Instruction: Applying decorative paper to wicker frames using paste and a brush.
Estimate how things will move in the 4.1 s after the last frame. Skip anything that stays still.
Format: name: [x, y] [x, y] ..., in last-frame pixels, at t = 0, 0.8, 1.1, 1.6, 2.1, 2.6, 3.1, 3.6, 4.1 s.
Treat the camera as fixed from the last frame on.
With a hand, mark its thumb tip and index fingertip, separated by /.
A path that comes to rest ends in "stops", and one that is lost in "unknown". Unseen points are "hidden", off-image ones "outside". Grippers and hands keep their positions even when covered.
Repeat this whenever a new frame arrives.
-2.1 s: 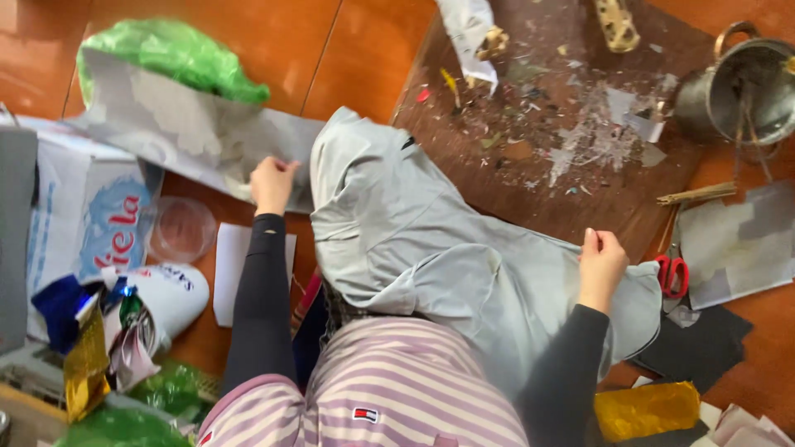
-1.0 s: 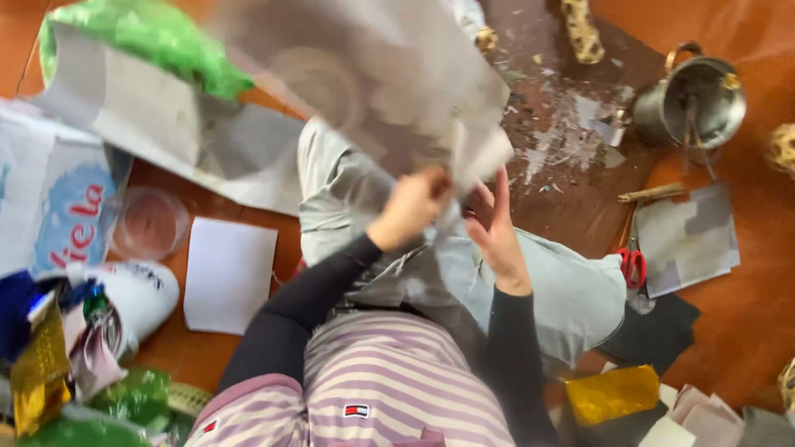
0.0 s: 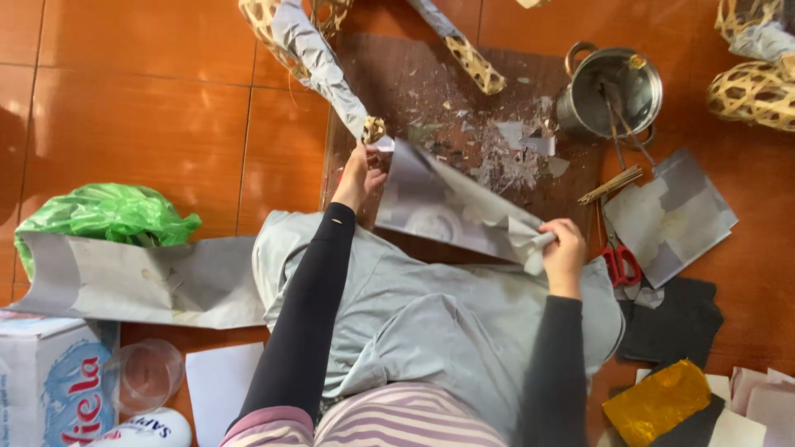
grey floral paper sheet: [453, 211] [481, 188] [474, 178] [464, 184] [470, 186] [470, 186] [474, 188] [465, 177] [462, 177]
stick paste brush: [619, 127] [619, 127] [619, 127] [619, 127] [619, 127] [648, 109] [628, 130] [480, 234] [580, 198]
small grey paper scrap: [538, 145] [538, 145] [538, 145] [563, 131] [598, 200] [615, 194] [632, 188] [651, 182] [651, 182]
left hand: [365, 138]/[379, 147] [379, 180]/[366, 158] [375, 175]/[361, 156] [376, 176]/[362, 153] [380, 180]/[364, 155] [381, 180]/[364, 156] [385, 176]/[367, 162] [377, 166]/[353, 161] [370, 167]/[351, 159]
right hand: [551, 234]/[543, 228] [541, 209]/[551, 192] [528, 192]/[533, 188] [569, 124]/[571, 124] [615, 198]/[615, 202] [635, 151]/[655, 121] [631, 144]/[630, 144] [500, 270]/[499, 259] [574, 237]/[590, 220]

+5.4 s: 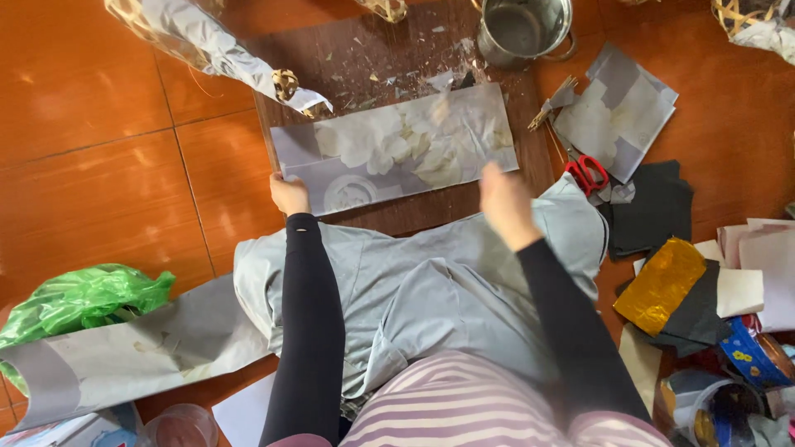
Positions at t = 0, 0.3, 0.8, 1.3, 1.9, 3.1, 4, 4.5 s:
grey floral paper sheet: [395, 149] [394, 149] [399, 153] [407, 161] [414, 148] [416, 143] [412, 146] [396, 166]
stick paste brush: [462, 137] [504, 177] [505, 34] [503, 62] [320, 163] [330, 171] [387, 137] [459, 98]
left hand: [294, 177]/[282, 172] [293, 181]/[284, 175] [296, 173]/[289, 169] [302, 183]/[287, 177] [317, 186]/[316, 188] [309, 188]/[307, 183] [301, 187]/[291, 176] [290, 178]/[266, 165]
right hand: [486, 177]/[489, 180] [528, 203]/[530, 203] [516, 81]/[519, 82] [512, 82]/[506, 86] [372, 197]/[348, 170] [362, 198]/[366, 194] [416, 170]/[419, 166] [468, 109]/[464, 101]

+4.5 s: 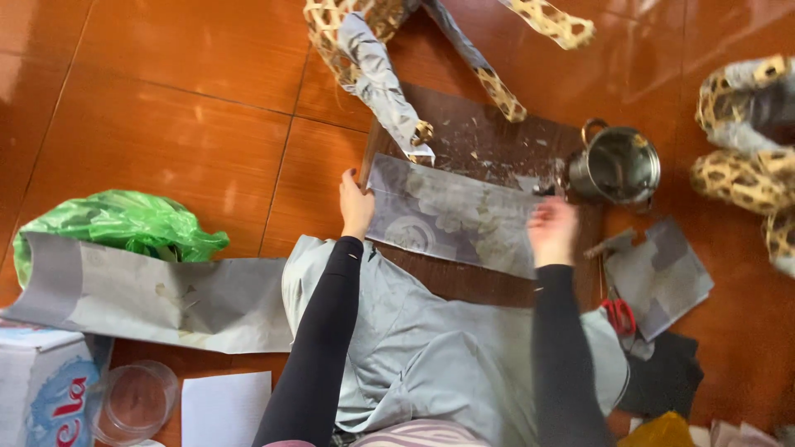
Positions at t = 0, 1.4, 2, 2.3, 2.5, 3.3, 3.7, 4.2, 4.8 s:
stick paste brush: [555, 189] [606, 177] stops
partly papered wicker animal frame: [366, 37] [450, 160] [494, 179] [485, 198] [485, 206] [514, 230] [517, 233] [522, 228] [500, 217]
left hand: [367, 189]/[352, 169] [402, 239]/[404, 228] [424, 258]/[420, 245] [419, 251]/[420, 238] [422, 252]/[422, 239] [457, 308]/[450, 226] [469, 308]/[474, 240] [474, 293]/[480, 232] [477, 303]/[482, 241]
right hand: [554, 200]/[552, 192] [490, 276]/[491, 247] [466, 272]/[470, 254] [470, 266]/[469, 258] [472, 270]/[471, 256] [437, 284]/[436, 265] [422, 282]/[423, 265] [413, 278]/[415, 265] [468, 268]/[474, 254]

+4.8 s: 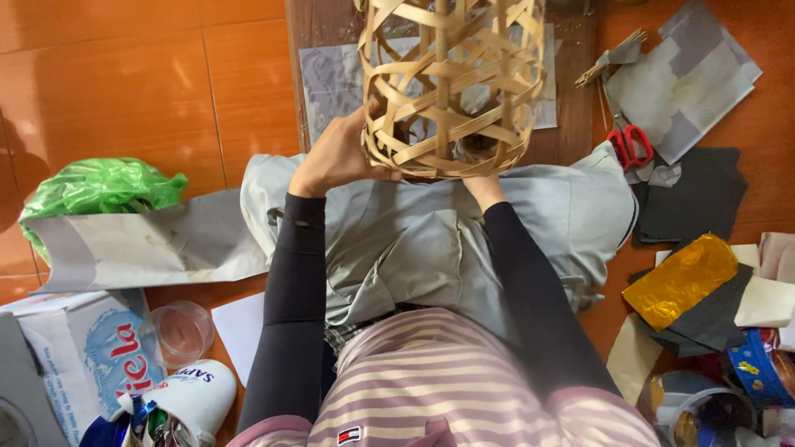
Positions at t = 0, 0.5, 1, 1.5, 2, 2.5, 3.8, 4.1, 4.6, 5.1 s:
grey floral paper sheet: [427, 89] [427, 89] [427, 89] [427, 89] [427, 89] [427, 89] [436, 100] [443, 102] [459, 61] [453, 66]
partly papered wicker animal frame: [451, 77] [444, 72] [435, 66] [464, 59] [452, 73] [436, 68] outside stops
left hand: [400, 177]/[392, 104] [397, 179]/[387, 100] [397, 190]/[378, 94] [364, 178]/[345, 106] [366, 163]/[354, 118] [312, 139]/[296, 111] [331, 124]/[297, 119] [336, 119]/[325, 116] [279, 107]/[267, 79] [241, 119]/[272, 82]
right hand: [455, 153]/[459, 135] [466, 174]/[464, 157] [452, 166]/[452, 146] [456, 167]/[457, 150] [450, 167]/[456, 144] [475, 172]/[477, 148] [547, 102]/[543, 115] [558, 98]/[548, 104] [610, 113]/[612, 70] [586, 100]/[584, 67]

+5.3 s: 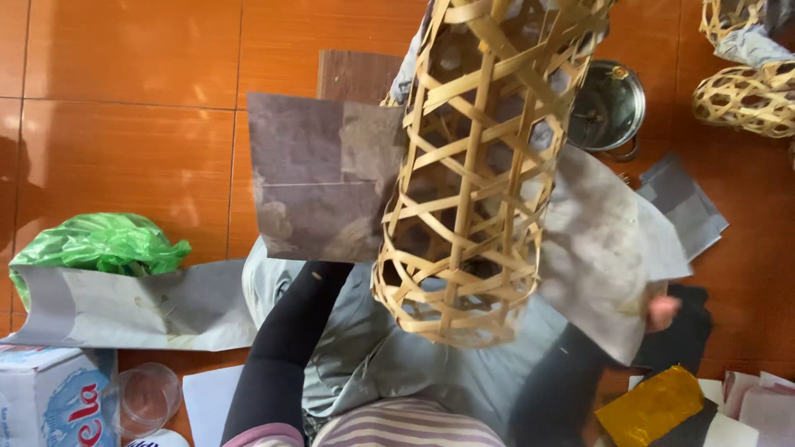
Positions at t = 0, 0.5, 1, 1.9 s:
grey floral paper sheet: [466, 211] [424, 235] [435, 306] [477, 311]
partly papered wicker animal frame: [482, 155] [482, 155] [482, 155] [469, 195]
left hand: [338, 254]/[365, 230] [372, 282]/[386, 263] [379, 240]/[387, 205] [434, 254]/[456, 216]
right hand: [581, 234]/[579, 205] [631, 167]/[629, 140] [617, 60]/[614, 19] [510, 275]/[510, 225]

